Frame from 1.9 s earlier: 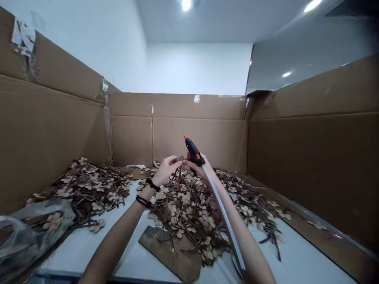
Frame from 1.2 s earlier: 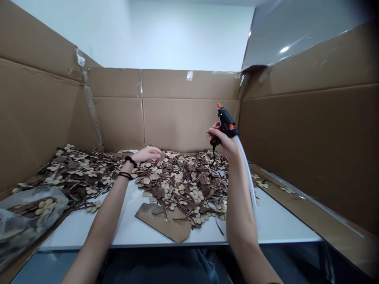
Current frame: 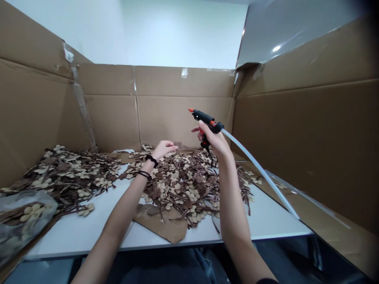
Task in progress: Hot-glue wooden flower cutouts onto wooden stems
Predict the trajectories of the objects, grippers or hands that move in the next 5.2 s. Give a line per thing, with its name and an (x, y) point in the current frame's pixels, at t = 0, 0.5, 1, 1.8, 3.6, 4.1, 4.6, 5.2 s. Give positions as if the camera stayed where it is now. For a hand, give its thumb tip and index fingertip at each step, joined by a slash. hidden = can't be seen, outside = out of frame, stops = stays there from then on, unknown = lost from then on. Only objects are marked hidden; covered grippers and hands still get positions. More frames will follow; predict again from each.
black and orange hot glue gun: (205, 121) (184, 131) (180, 136) (180, 136) (186, 129) (192, 125) (190, 127) (186, 128)
brown flower cutout with stems: hidden (159, 139) (159, 139) (160, 141) (171, 141) stops
right hand: (199, 121)/(195, 130) (180, 137)/(181, 144) (183, 130)/(180, 148) (183, 129)/(184, 148) (173, 138)/(179, 136) (178, 135)/(184, 133) (178, 135)/(182, 135) (175, 137)/(180, 135)

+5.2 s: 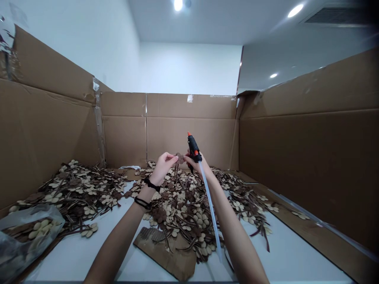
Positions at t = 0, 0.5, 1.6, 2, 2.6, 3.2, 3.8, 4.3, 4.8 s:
black and orange hot glue gun: (194, 149) (192, 149) (215, 146) (217, 144) (222, 145) (223, 143) (216, 141) (214, 141) (204, 145)
brown flower cutout with stems: (180, 159) (178, 160) hidden hidden (118, 205) stops
right hand: (183, 157)/(187, 155) (180, 157)/(186, 156) (200, 149)/(207, 149) (202, 149)/(208, 148) (206, 149)/(213, 148) (207, 149)/(213, 148) (203, 145)/(204, 149) (201, 145)/(203, 146) (192, 149)/(195, 149)

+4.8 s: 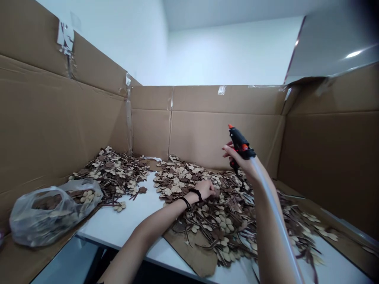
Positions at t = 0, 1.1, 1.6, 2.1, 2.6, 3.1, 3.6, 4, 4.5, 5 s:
black and orange hot glue gun: (240, 143) (224, 151) (224, 152) (229, 148) (226, 142) (234, 141) (237, 141) (233, 141) (229, 143) (228, 140)
brown flower cutout with stems: (216, 192) (197, 150) (198, 151) (198, 150) (204, 151) (209, 150) (212, 149) (209, 150) (206, 150) (206, 150)
left hand: (219, 191)/(221, 187) (200, 152)/(202, 153) (201, 153)/(200, 155) (200, 151)/(197, 153) (208, 156)/(207, 157) (195, 191)/(195, 189) (197, 167)/(194, 169) (201, 148)/(201, 148) (204, 151)/(199, 150) (205, 152)/(201, 154)
right hand: (224, 146)/(227, 146) (225, 146)/(221, 162) (225, 145)/(226, 162) (221, 145)/(228, 157) (211, 150)/(216, 150) (218, 148)/(225, 148) (220, 148)/(227, 147) (217, 149)/(223, 148) (213, 149)/(219, 149) (213, 149)/(218, 148)

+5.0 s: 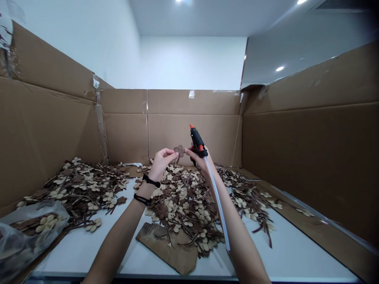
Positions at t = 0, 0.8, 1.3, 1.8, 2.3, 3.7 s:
black and orange hot glue gun: (197, 140) (189, 144) (202, 140) (219, 135) (221, 135) (191, 149)
brown flower cutout with stems: (179, 151) (176, 153) (125, 133) (75, 115) hidden hidden
left hand: (179, 153)/(176, 155) (180, 157)/(176, 150) (171, 170)/(176, 163) (141, 147)/(140, 147) (202, 181)/(203, 179) (169, 144)/(173, 150)
right hand: (185, 149)/(190, 148) (179, 155)/(185, 150) (190, 149)/(195, 147) (205, 142)/(210, 142) (206, 143)/(211, 143) (191, 147)/(190, 162)

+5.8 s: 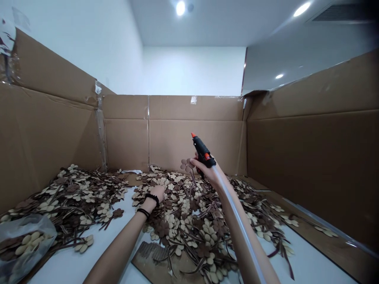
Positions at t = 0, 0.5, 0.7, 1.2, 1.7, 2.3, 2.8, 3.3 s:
black and orange hot glue gun: (203, 151) (203, 152) (202, 152) (206, 149) (199, 151) (199, 152) (198, 152) (195, 153)
left hand: (171, 191)/(168, 192) (171, 179)/(170, 183) (170, 178)/(169, 182) (172, 166)/(173, 165) (164, 159)/(164, 157) (178, 159)/(176, 163) (178, 161)/(176, 165) (178, 162)/(175, 164)
right hand: (190, 159)/(195, 158) (190, 158)/(196, 158) (190, 159)/(195, 158) (193, 155)/(197, 156) (188, 159)/(193, 159) (186, 159)/(190, 158) (186, 161)/(190, 157) (183, 163)/(189, 160)

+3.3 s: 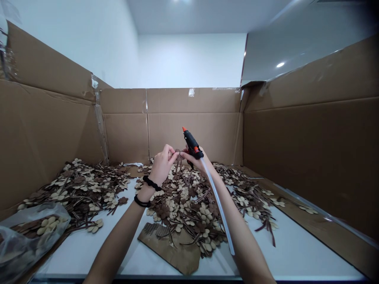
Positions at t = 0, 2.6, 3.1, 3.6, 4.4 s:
left hand: (177, 152)/(174, 154) (166, 146)/(168, 147) (180, 151)/(179, 154) (169, 149)/(172, 154) (170, 149)/(172, 155)
right hand: (180, 153)/(186, 151) (197, 179)/(194, 171) (181, 149)/(187, 149) (194, 144)/(191, 160) (193, 144)/(195, 158)

